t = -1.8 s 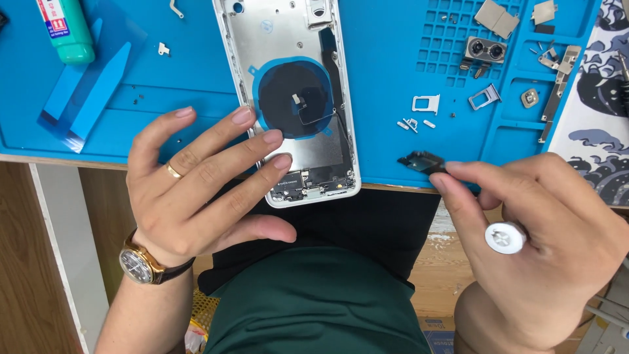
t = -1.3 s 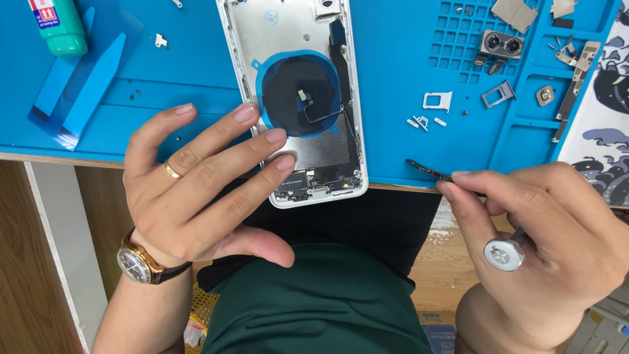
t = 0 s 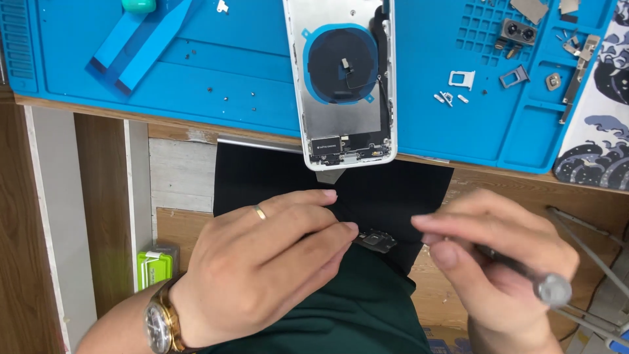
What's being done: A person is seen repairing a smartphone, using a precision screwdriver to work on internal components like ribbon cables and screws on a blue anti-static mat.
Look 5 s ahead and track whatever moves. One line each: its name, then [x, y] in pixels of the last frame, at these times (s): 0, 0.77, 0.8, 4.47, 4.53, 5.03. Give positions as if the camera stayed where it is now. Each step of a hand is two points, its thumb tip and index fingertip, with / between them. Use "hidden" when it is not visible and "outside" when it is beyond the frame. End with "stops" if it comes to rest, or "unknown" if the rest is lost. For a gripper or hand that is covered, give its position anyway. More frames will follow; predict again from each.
silver precision screwdriver: [521, 272] [539, 230] [539, 229] [534, 176] [540, 174] [577, 162]
black speaker module: [375, 241] [420, 181] [428, 175] [395, 151] [422, 154] [415, 138]
white phone housing: [340, 49] [320, 45] [319, 44] [322, 42] [324, 44] [330, 51]
left hand: [346, 247]/[348, 230] [325, 191]/[326, 158] [318, 183]/[328, 151] [289, 129]/[319, 96] [297, 135]/[320, 98] [308, 151]/[323, 121]
right hand: [426, 236]/[414, 219] [472, 206]/[468, 192] [478, 201]/[476, 190] [467, 162]/[448, 163] [490, 165]/[477, 163] [524, 154]/[512, 161]

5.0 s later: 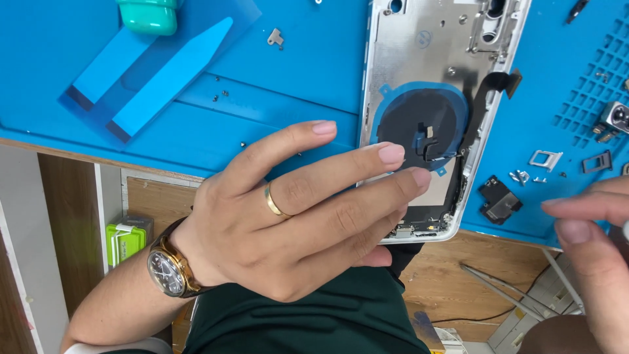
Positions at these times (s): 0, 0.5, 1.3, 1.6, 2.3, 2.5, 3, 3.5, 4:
silver precision screwdriver: [625, 230] [591, 329] [403, 227] [456, 319] [511, 325] [513, 326] [514, 314] [477, 303] [464, 298]
white phone housing: [430, 108] [407, 118] [407, 118] [407, 118] [412, 115] [412, 116] [415, 114] [418, 115] [422, 115]
left hand: [403, 259]/[411, 202] outside/[132, 288] [122, 233]/[142, 192] [231, 290]/[234, 239] [336, 288]/[367, 274] [342, 283]/[380, 273] [347, 264]/[369, 252] [352, 230]/[381, 189] [360, 220]/[376, 185]
right hand: [569, 210]/[549, 209] [604, 255]/[579, 261] [431, 274]/[435, 210] outside/[489, 329] [544, 351]/[509, 312] [535, 353]/[509, 313] [559, 314]/[475, 284] [496, 319]/[500, 307] [478, 324]/[482, 296]

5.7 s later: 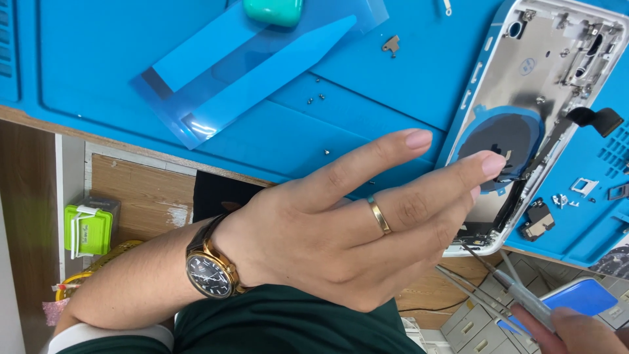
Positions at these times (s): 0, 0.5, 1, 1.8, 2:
silver precision screwdriver: hidden [526, 303] [545, 295] [606, 271] outside
black speaker module: [538, 220] [538, 220] [538, 220] [531, 226] [532, 232]
white phone housing: [515, 131] [513, 136] [539, 143] [524, 143] [521, 145]
left hand: [456, 257]/[462, 191] [452, 251]/[456, 196] [481, 236]/[497, 207] [480, 221]/[491, 213] [484, 220]/[488, 210]

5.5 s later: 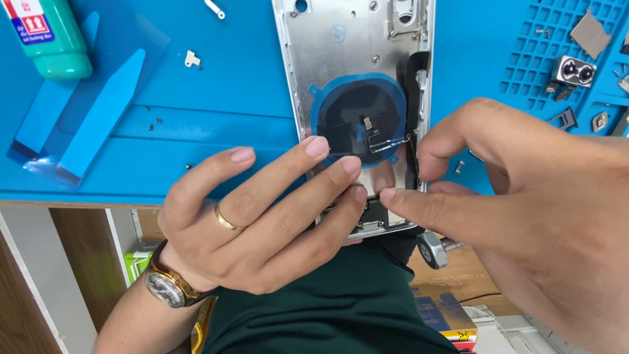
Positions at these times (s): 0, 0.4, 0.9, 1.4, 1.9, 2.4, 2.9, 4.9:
silver precision screwdriver: [444, 246] [467, 255] [543, 277] hidden hidden hidden [460, 317] [439, 260]
white phone housing: [361, 104] [363, 108] [374, 101] [371, 107] [364, 113] [361, 102] [336, 107] [305, 108]
left hand: [354, 214]/[363, 186] [372, 232]/[377, 214] [376, 240]/[386, 210] [368, 242]/[374, 208] [371, 242]/[386, 217] [370, 242]/[380, 211] [327, 244]/[350, 223] [79, 291]/[63, 272]
right hand: [503, 182]/[546, 180] [368, 193]/[406, 179] [388, 291]/[379, 243] [437, 275]/[409, 259] [427, 266]/[403, 245] [513, 268]/[514, 271] [410, 272]/[409, 245] [471, 293]/[474, 252]

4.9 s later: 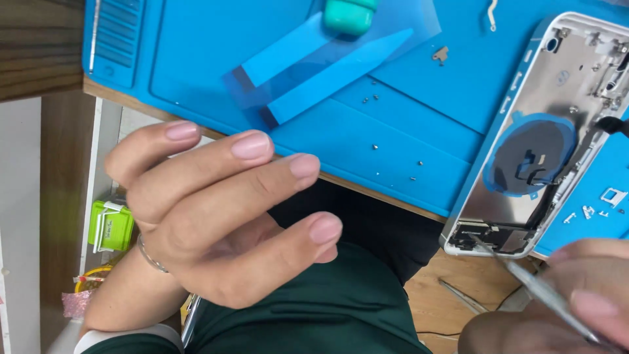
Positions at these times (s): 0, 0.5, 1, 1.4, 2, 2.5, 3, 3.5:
silver precision screwdriver: [545, 295] [473, 245] [584, 318] [590, 297] [572, 294] [555, 329] [551, 332] [562, 322]
white phone housing: [545, 138] [545, 138] [545, 138] [550, 144] [551, 140] [553, 137] [560, 134] [558, 134]
left hand: [323, 247]/[330, 226] [317, 210]/[341, 165] [414, 254]/[423, 200] [480, 239]/[488, 221] [480, 237]/[489, 215] [495, 253]/[516, 226] [507, 251]/[518, 242] [515, 273]/[517, 222]
right hand: [588, 330]/[582, 296] [452, 241]/[461, 207] [620, 323]/[539, 294] outside/[588, 284] [628, 326]/[579, 284] [560, 318]/[502, 278] [558, 320]/[497, 285] [563, 302]/[498, 274]

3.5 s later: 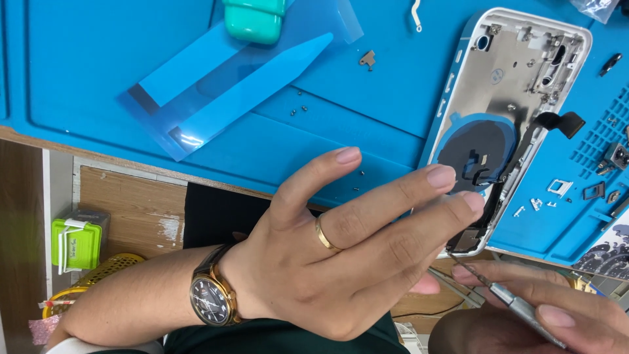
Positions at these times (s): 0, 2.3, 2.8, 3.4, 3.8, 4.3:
silver precision screwdriver: [521, 311] hidden [490, 329] [463, 324] [460, 326] [467, 328]
white phone housing: [492, 134] [480, 143] [478, 143] [480, 138] [480, 137] [485, 137]
left hand: [444, 298]/[458, 229] [419, 266]/[441, 215] [414, 273]/[434, 217] [417, 267]/[429, 215] [416, 260]/[425, 218] [426, 257]/[437, 214]
right hand: [521, 291]/[462, 266] [517, 325]/[529, 325] [473, 289]/[446, 239] outside/[438, 244] outside/[439, 248] outside/[441, 245]

